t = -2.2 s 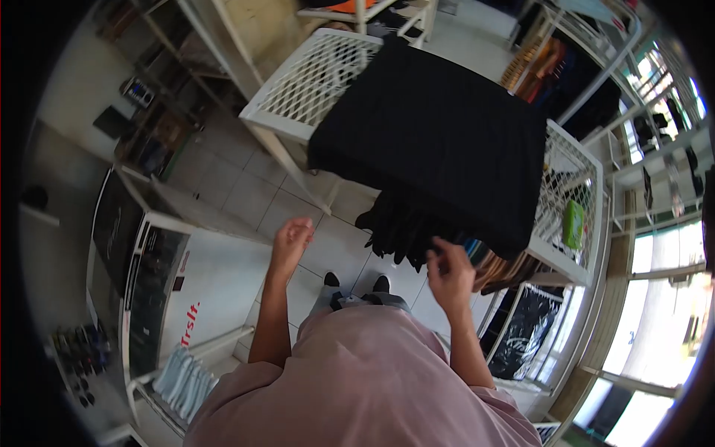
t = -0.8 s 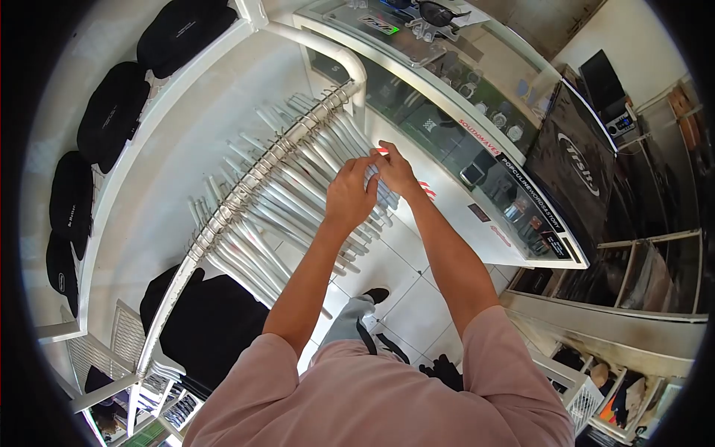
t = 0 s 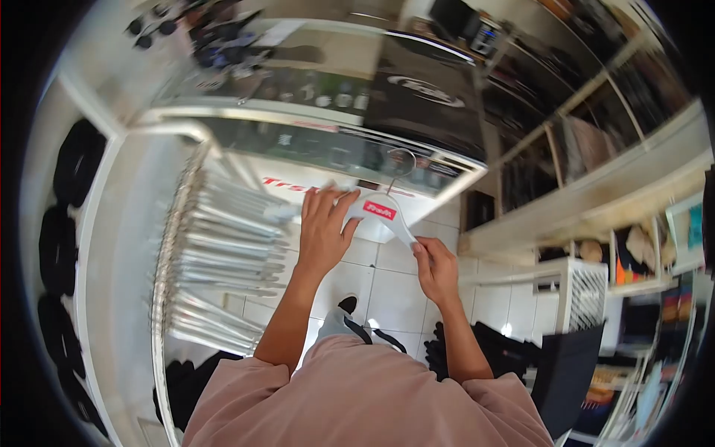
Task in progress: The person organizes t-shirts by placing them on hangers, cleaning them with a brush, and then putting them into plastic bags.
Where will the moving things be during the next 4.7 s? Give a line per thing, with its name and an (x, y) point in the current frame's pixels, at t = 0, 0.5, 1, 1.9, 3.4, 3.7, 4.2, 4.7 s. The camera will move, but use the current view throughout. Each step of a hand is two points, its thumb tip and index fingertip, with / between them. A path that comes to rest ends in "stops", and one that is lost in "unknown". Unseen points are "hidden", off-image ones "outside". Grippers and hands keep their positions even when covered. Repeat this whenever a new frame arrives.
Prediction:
black t-shirt with small white print: (567, 374) (567, 374) (567, 374) (560, 391) stops
white hanger with red label: (379, 211) (519, 368) (515, 423) (517, 417) outside outside (540, 431) hidden
left hand: (359, 218)/(356, 191) (525, 342)/(519, 350) (535, 383)/(548, 383) (547, 378)/(551, 378) (557, 382)/(560, 380) (548, 382)/(550, 381) (563, 374)/(570, 371) (565, 373)/(570, 369)
right hand: (416, 245)/(416, 239) (512, 390)/(528, 382) (499, 439)/(515, 437) (502, 433)/(514, 435) (529, 442)/outside (542, 423)/(549, 426) (550, 437)/(549, 439) outside

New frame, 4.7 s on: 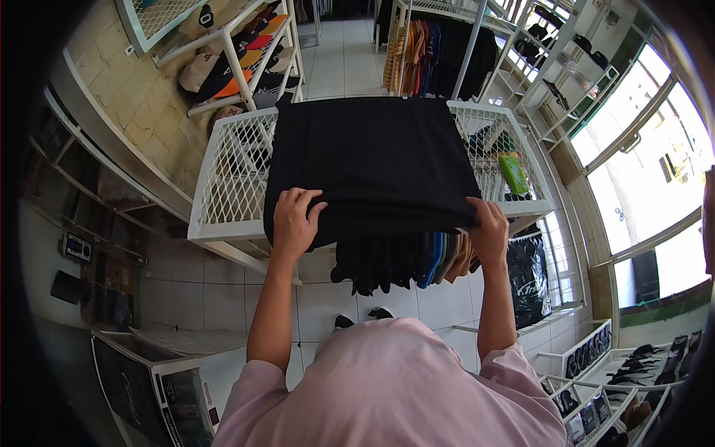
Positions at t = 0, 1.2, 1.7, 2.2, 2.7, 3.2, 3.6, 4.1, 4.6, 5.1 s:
black t-shirt with small white print: (369, 162) (371, 162) (372, 164) (368, 162) (370, 173) (368, 182) (368, 173) stops
left hand: (323, 203)/(318, 192) (337, 203)/(320, 200) (336, 202)/(309, 177) (310, 234)/(304, 213) (292, 248)/(293, 247) (310, 230)/(301, 230) (315, 225)/(306, 220) (342, 209)/(327, 200) (344, 215)/(309, 168) (305, 234)/(301, 217)
right hand: (465, 215)/(471, 199) (401, 195)/(413, 192) (399, 194)/(432, 171) (434, 223)/(442, 203) (451, 233)/(455, 238) (474, 225)/(481, 212) (473, 220)/(479, 209) (402, 205)/(412, 195) (399, 207)/(432, 170) (428, 226)/(429, 207)

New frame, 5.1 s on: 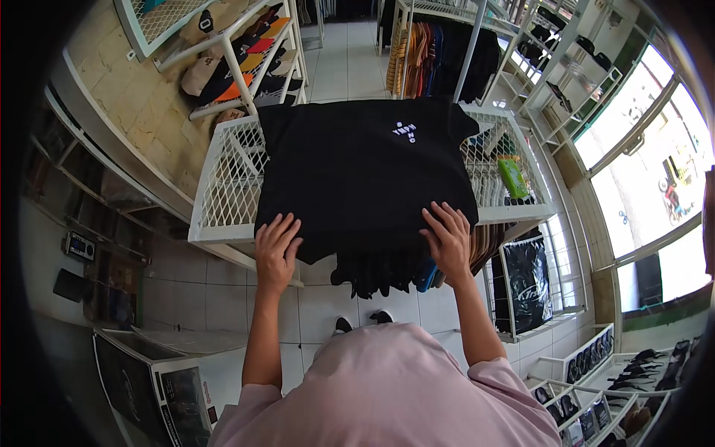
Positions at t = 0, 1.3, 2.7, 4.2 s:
black t-shirt with small white print: (366, 177) (362, 191) (350, 177) (275, 357)
white hanger with red label: hidden hidden (366, 98) (166, 295)
left hand: (301, 238)/(297, 221) (331, 221)/(307, 186) (329, 211)/(308, 182) (181, 325)/(168, 333)
right hand: (424, 231)/(425, 212) (400, 204)/(424, 181) (373, 55)/(374, 54) (202, 329)/(202, 293)

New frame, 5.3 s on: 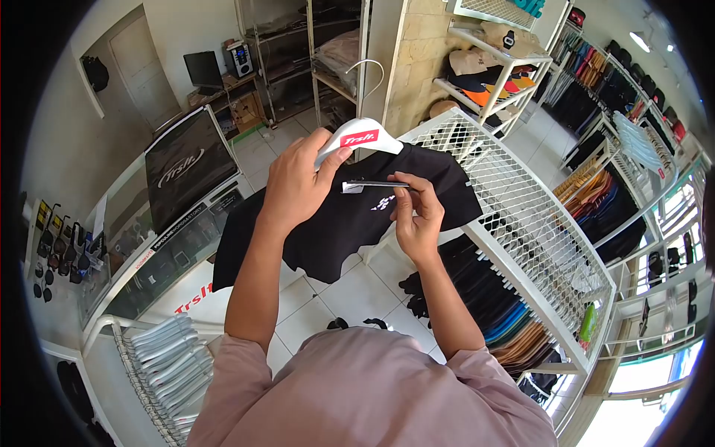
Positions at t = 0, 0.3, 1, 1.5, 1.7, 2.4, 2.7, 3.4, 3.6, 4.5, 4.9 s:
black t-shirt with small white print: (349, 223) (351, 226) (435, 246) (538, 314) (536, 318) (467, 259) (389, 234) (316, 228) (310, 231) (308, 246) (292, 245)
white hanger with red label: (360, 137) (376, 149) (472, 184) (572, 284) (569, 290) (458, 194) (350, 170) (281, 185) (265, 187) (270, 210) (276, 230)
green clothes brush: (587, 323) (587, 323) (587, 323) (587, 323) (590, 321) (492, 251) (492, 238) (375, 207) (436, 208) (417, 220) (393, 209)
left hand: (348, 148)/(325, 153) (362, 159)/(343, 156) (463, 188)/(440, 182) (578, 296)/(569, 279) (576, 301)/(566, 286) (480, 197)/(460, 198) (370, 165)/(356, 176) (298, 177)/(292, 190) (280, 180)/(275, 192) (286, 212)/(278, 211) (281, 234)/(286, 218)
right hand: (394, 188)/(393, 179) (389, 185)/(381, 176) (494, 235)/(514, 218) (586, 320)/(589, 315) (591, 320)/(601, 319) (496, 261)/(530, 249) (475, 236)/(510, 235) (367, 213)/(386, 190) (414, 206)/(448, 193) (403, 222)/(430, 204) (383, 215)/(400, 193)

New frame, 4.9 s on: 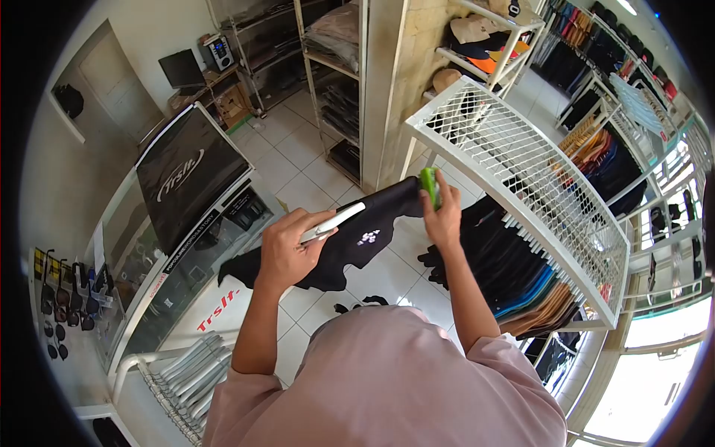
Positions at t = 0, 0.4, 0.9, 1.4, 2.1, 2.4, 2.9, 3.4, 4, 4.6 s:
black t-shirt with small white print: (344, 244) (320, 221) (285, 226) (288, 227) (319, 220) (372, 255) (368, 254) (338, 239) (325, 237) (338, 226)
white hanger with red label: (322, 229) (323, 245) (309, 252) (309, 253) (329, 248) (347, 245) (370, 176) (302, 179) (278, 206) (249, 197)
green clothes brush: (429, 187) (419, 171) (421, 154) (419, 158) (396, 179) (420, 207) (404, 222) (365, 187) (373, 191) (427, 200)
left hand: (327, 233)/(332, 214) (306, 251)/(325, 222) (297, 256)/(314, 233) (294, 257)/(309, 236) (313, 251)/(334, 231) (344, 254)/(352, 232) (376, 184)/(358, 171) (304, 175)/(311, 183) (281, 201)/(291, 210) (249, 186)/(264, 196)
right hand: (424, 194)/(439, 170) (412, 179)/(424, 155) (416, 160)/(424, 137) (417, 161)/(422, 141) (394, 195)/(398, 166) (420, 211)/(417, 188) (385, 247)/(404, 207) (354, 202)/(380, 164) (363, 207)/(383, 172) (416, 206)/(440, 186)

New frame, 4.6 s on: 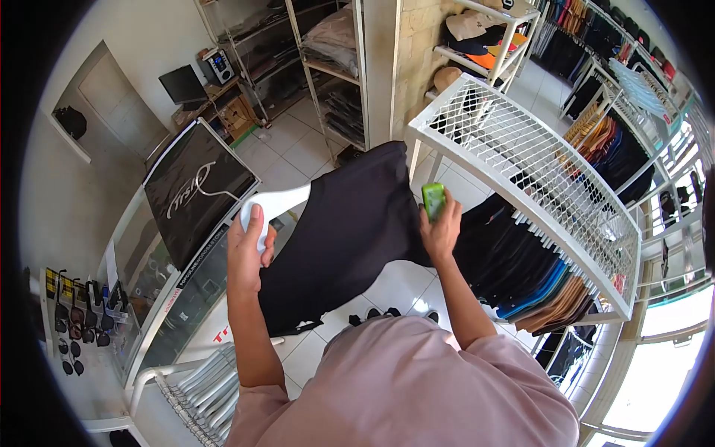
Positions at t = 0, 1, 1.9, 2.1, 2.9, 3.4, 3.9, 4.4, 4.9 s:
black t-shirt with small white print: (346, 235) (372, 233) (371, 226) (375, 228) (447, 243) (440, 256) (460, 245) (458, 243) (481, 244)
white hanger with red label: (256, 211) (323, 244) (369, 259) (382, 257) (423, 227) (451, 220) (478, 211) (496, 185) hidden
green clothes brush: (435, 202) (461, 179) (484, 176) (437, 205) (564, 185) (566, 192) stops
left hand: (255, 201)/(271, 210) (318, 243)/(331, 218) (354, 252)/(377, 243) (367, 252)/(392, 241) (430, 233)/(426, 222) (452, 237)/(451, 220) (480, 216)/(479, 201) (478, 219)/(477, 207) (495, 233)/(497, 220)
right hand: (425, 209)/(447, 188) (454, 186)/(472, 167) (478, 182)/(491, 161) (435, 222)/(442, 191) (562, 188)/(575, 179) (522, 242)/(528, 234) (450, 254)/(455, 249) (469, 225)/(473, 220) (498, 247)/(513, 238)

